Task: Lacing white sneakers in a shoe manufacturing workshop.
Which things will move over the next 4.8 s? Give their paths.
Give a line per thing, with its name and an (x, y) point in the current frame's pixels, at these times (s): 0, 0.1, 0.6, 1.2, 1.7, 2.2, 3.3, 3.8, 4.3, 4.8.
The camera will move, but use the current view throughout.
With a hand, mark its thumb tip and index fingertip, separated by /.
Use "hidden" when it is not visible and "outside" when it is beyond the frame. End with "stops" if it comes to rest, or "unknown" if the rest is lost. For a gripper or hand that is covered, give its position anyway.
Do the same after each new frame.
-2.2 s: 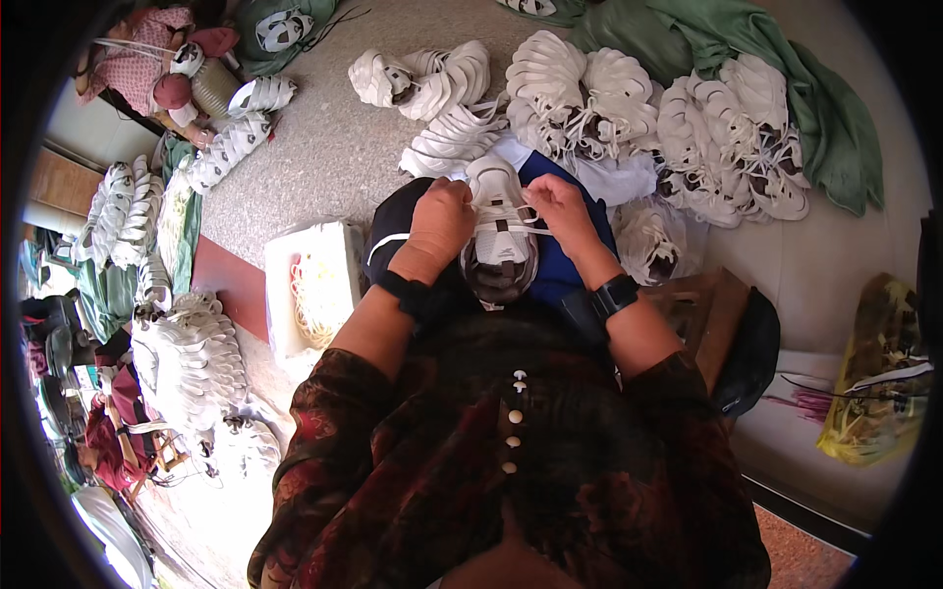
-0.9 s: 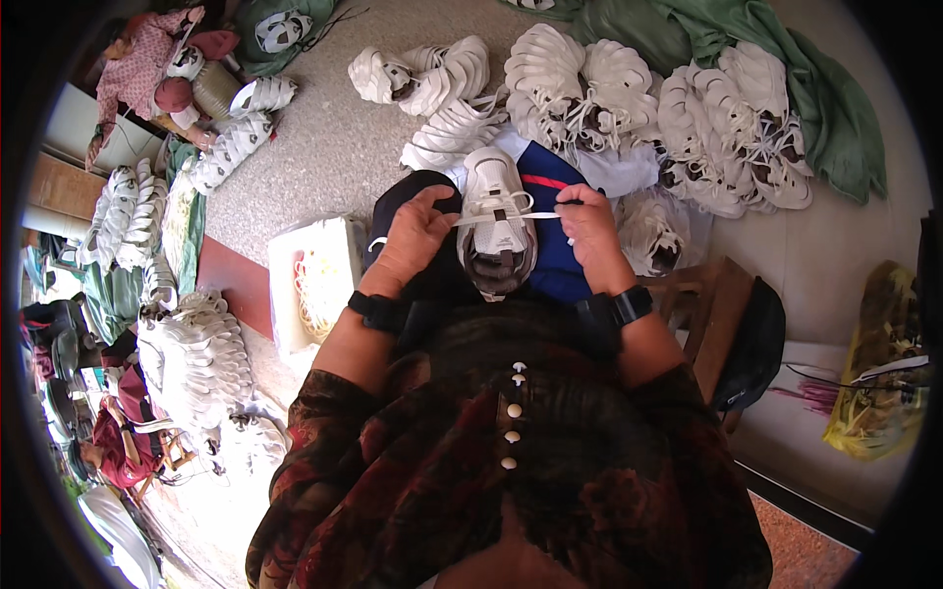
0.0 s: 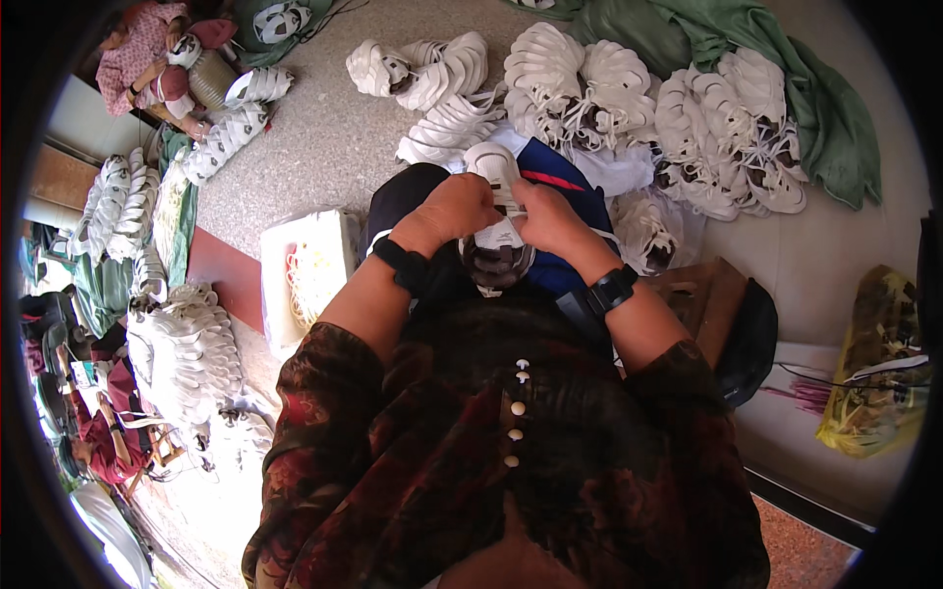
white sneaker upper: (495, 221) (496, 222) (496, 220) (499, 218) (496, 217) (492, 218) (493, 218) (493, 219) (493, 217) (493, 196)
white shoelace: (501, 211) (503, 211) (504, 201) (499, 201) (497, 209) (493, 210) (495, 208) (494, 205) (492, 206) (480, 200)
left hand: (490, 211)/(485, 207) (489, 208)/(483, 206) (488, 186)/(484, 186) (476, 201)/(474, 200) (475, 225)/(470, 222) (314, 251)/(315, 252) (467, 213)/(468, 213) (460, 206)/(457, 215) (467, 214)/(459, 214) (464, 228)/(458, 221)
right hand: (519, 218)/(520, 202) (520, 216)/(519, 200) (523, 213)/(517, 199) (527, 212)/(530, 211) (543, 232)/(533, 228) (641, 199)/(642, 196) (523, 211)/(536, 215) (518, 213)/(529, 213) (529, 220)/(531, 216) (485, 225)/(484, 219)

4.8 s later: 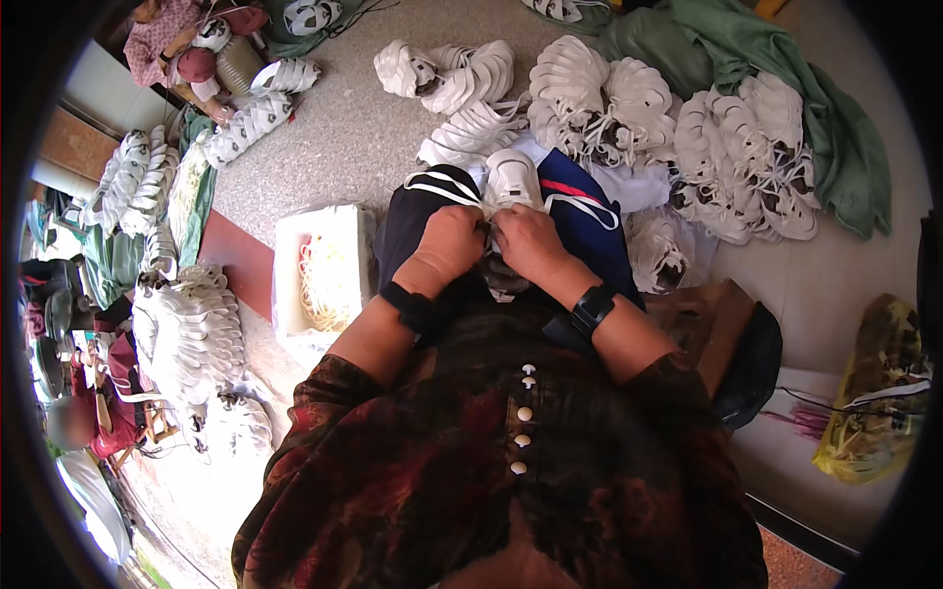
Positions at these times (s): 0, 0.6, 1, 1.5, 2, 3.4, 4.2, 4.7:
white sneaker upper: (511, 203) (519, 219) (524, 214) (530, 229) (527, 214) (500, 215) stops
white shoelace: (498, 206) (535, 221) (533, 202) (523, 210) (535, 204) (513, 227) (511, 213) (515, 216)
left hand: (481, 233)/(475, 226) (505, 239)/(508, 233) (528, 235)/(524, 227) (484, 246)/(479, 243) (527, 229)/(523, 229) (407, 219)/(401, 214) (426, 183)/(434, 188) (448, 149)/(454, 150)
right hand: (502, 231)/(501, 225) (604, 231)/(610, 234) (578, 200)/(578, 206) (582, 200)/(585, 203) (577, 197)/(583, 202) (602, 233)/(605, 228) (569, 237)/(574, 235) (436, 310)/(411, 248)

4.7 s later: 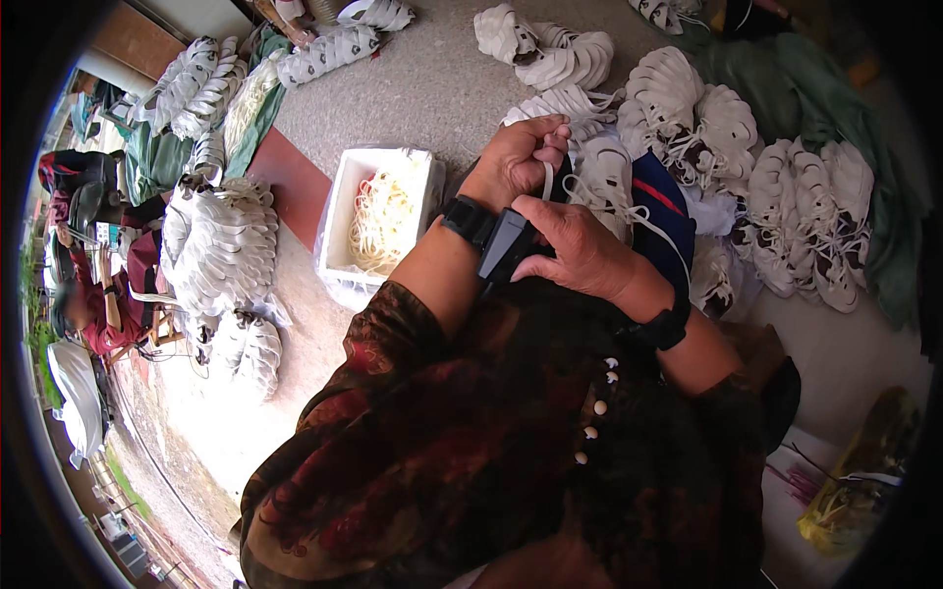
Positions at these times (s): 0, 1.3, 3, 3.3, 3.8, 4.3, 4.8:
white sneaker upper: (604, 188) (604, 188) (624, 211) (622, 213) (626, 214) (627, 218) (604, 201)
left hand: (557, 119)/(563, 122) (575, 171)/(579, 173) (607, 229)/(603, 233) (605, 233)/(603, 236) (603, 225)/(605, 222) (578, 235)/(575, 235) (563, 201)/(563, 196)
right hand: (516, 275)/(511, 205) (544, 256)/(547, 231) (624, 224)/(631, 233) (615, 225)/(621, 230) (616, 246)/(623, 240) (620, 234)/(623, 241) (575, 233)/(571, 234)

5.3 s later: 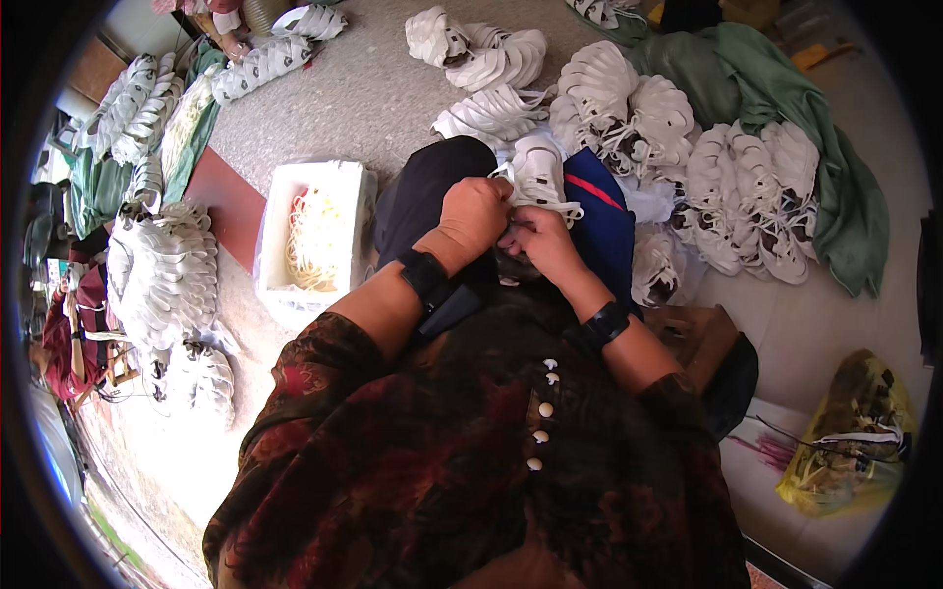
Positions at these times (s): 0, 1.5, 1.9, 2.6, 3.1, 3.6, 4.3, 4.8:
white sneaker upper: (533, 199) (649, 178) (563, 201) (628, 171) (629, 171) (629, 178) (645, 185) (530, 196)
white shoelace: (535, 199) hidden (595, 187) (655, 166) (648, 192) (644, 193) (665, 184) (531, 185)
stack of laced white sneaker uppers: hidden (530, 165) (518, 211) (611, 190) (605, 189) (603, 193) (623, 196) (514, 213)
stack of unlaced white sneaker uppers: hidden (534, 237) (531, 225) (526, 206) (527, 205) (525, 205) (530, 197) (450, 64)
left hand: (502, 205)/(501, 201) (523, 230)/(531, 190) (502, 230)/(515, 192) (522, 241)/(535, 228) (516, 244)/(528, 234) (509, 246)/(529, 229) (501, 228)/(524, 203) (440, 126)/(440, 83)
right hand: (514, 228)/(505, 226) (648, 210)/(662, 197) (562, 241)/(570, 216) (620, 236)/(625, 217) (610, 266)/(605, 256) (607, 262)/(602, 253) (629, 248)/(630, 229) (519, 248)/(515, 242)

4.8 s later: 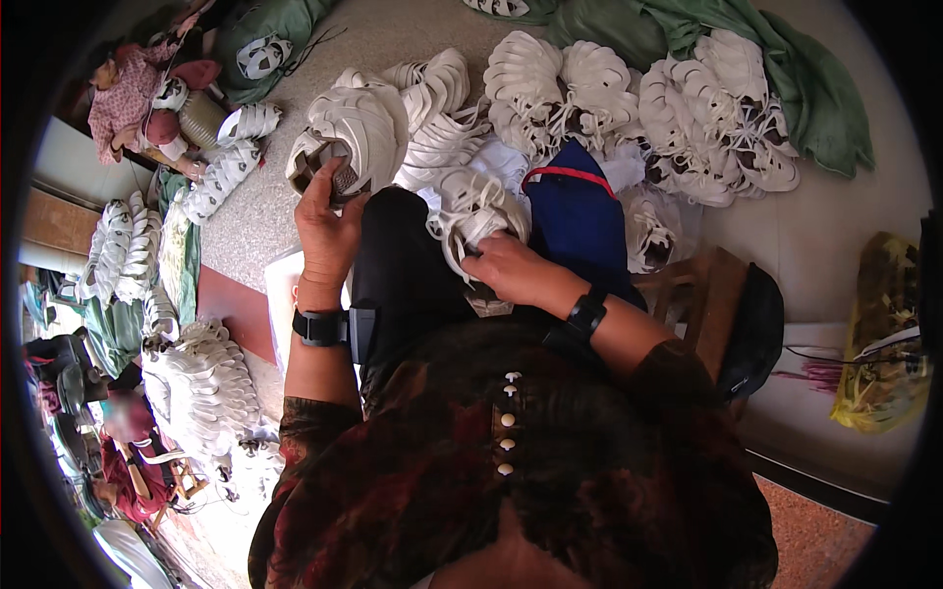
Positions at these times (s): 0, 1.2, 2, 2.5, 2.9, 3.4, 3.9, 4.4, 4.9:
stack of unlaced white sneaker uppers: (348, 141) (489, 226) (485, 219) (486, 228) stops
white shoelace: hidden hidden hidden hidden hidden (328, 281) (333, 257) (431, 278) (439, 258)
left hand: (364, 198)/(346, 163) (482, 290)/(503, 276) (467, 248)/(471, 216) (404, 245)/(411, 233) (345, 306)/(335, 293) (336, 297)/(331, 293) (355, 270)/(356, 267) (445, 287)/(447, 277) (343, 281)/(343, 283)
right hand: (486, 273)/(479, 268) (540, 280)/(538, 277) (499, 273)/(474, 232) (540, 240)/(526, 211) (585, 221)/(580, 207) (585, 226)/(579, 210) (522, 216)/(516, 188) (440, 270)/(444, 274) (522, 243)/(522, 247)

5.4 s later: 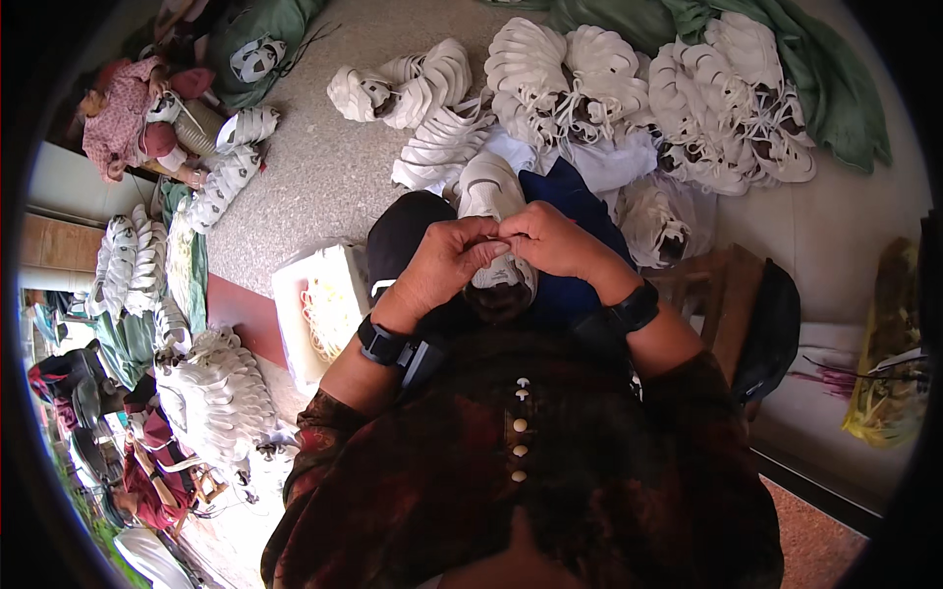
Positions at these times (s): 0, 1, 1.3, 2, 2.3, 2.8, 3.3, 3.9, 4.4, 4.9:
white shoelace: (498, 239) (479, 212) (485, 212) stops
left hand: (501, 250)/(500, 241) (467, 216)/(466, 214) (475, 213)/(476, 210) (485, 219)/(482, 213) (479, 220)/(474, 215) (471, 220)/(466, 215) (451, 227)/(451, 221) (241, 313)/(243, 315) (242, 373)/(240, 381) (449, 244)/(450, 249)
right hand: (503, 247)/(509, 246) (489, 214)/(502, 210) (493, 217)/(503, 209) (499, 216)/(503, 202) (502, 224)/(504, 211) (532, 208)/(529, 202) (522, 211)/(521, 211) (835, 229)/(837, 236) (736, 196)/(738, 205) (515, 206)/(527, 207)

